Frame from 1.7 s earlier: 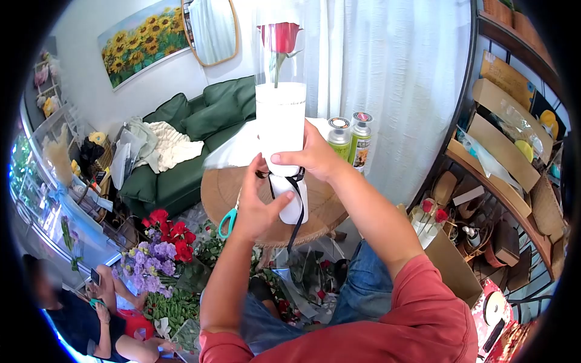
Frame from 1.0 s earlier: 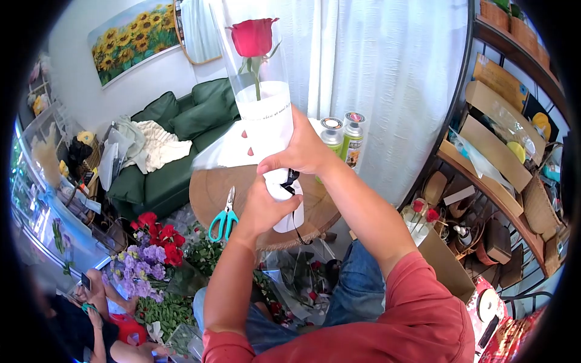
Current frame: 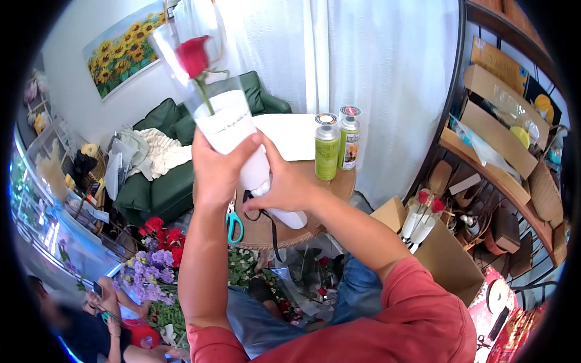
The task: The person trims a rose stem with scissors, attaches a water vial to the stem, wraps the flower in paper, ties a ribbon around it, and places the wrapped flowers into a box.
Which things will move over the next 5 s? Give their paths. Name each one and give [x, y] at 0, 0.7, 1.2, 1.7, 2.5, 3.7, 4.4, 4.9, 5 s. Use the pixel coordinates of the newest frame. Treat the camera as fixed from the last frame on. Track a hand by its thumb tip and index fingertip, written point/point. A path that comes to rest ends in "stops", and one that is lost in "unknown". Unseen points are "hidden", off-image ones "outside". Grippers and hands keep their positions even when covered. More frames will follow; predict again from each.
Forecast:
red rose wrapped in white paper with black ribbon: [229, 132] [240, 131] [262, 118] [263, 116] [226, 149] [242, 125] [237, 125] [214, 113] [205, 105]
left hand: [255, 137]/[233, 114] [250, 125]/[237, 101] [291, 129]/[264, 99] [290, 131]/[264, 108] [266, 152]/[215, 136] [265, 139]/[254, 118] [270, 147]/[259, 119] [240, 115]/[231, 97] [226, 103]/[222, 88]
right hand: [244, 204]/[255, 131] [268, 204]/[280, 158] [274, 207]/[275, 163] [275, 181]/[270, 145] [260, 194]/[258, 168] [254, 199]/[263, 167] [255, 191]/[266, 158] [256, 207]/[260, 183] [260, 210]/[260, 190]

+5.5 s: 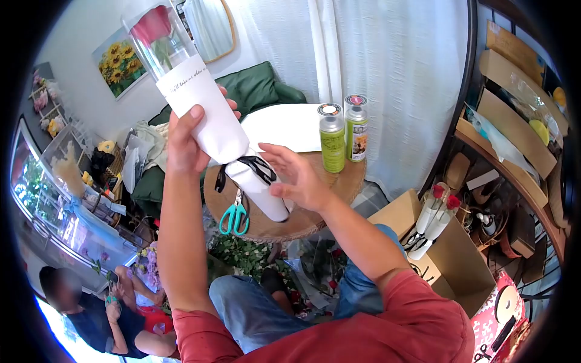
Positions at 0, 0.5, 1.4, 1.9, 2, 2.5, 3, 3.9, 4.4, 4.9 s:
red rose wrapped in white paper with black ribbon: [200, 104] [237, 115] [380, 62] [469, 170] [471, 175] [454, 215] [429, 219] stops
left hand: [200, 106]/[214, 80] [229, 138]/[257, 78] [428, 69]/[410, 40] [478, 185]/[461, 142] [478, 192]/[463, 151] [461, 211]/[461, 191] [425, 227]/[426, 209] [425, 209]/[426, 205] [426, 208]/[429, 202] [430, 215]/[433, 213]
right hand: [270, 183]/[264, 146] [276, 216]/[247, 178] [408, 216]/[424, 157] [434, 227]/[442, 203] [435, 228]/[445, 208] [418, 244]/[428, 230] [407, 242]/[423, 226] [405, 241]/[416, 231] [411, 246]/[419, 242] [403, 245]/[405, 246]

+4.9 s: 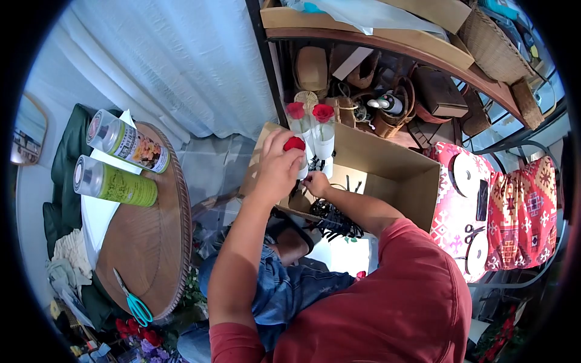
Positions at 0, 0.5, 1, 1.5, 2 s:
red rose wrapped in white paper with black ribbon: [299, 163] [312, 163] [306, 161] [298, 166] [296, 175]
left hand: [297, 159]/[300, 154] [314, 178]/[322, 171] [302, 173]/[310, 161] [283, 169]/[285, 150] [274, 233]/[274, 220]
right hand: [302, 183]/[305, 182] [300, 178]/[301, 177] [301, 181]/[303, 181] [306, 186]/[306, 186] [315, 192]/[318, 190]

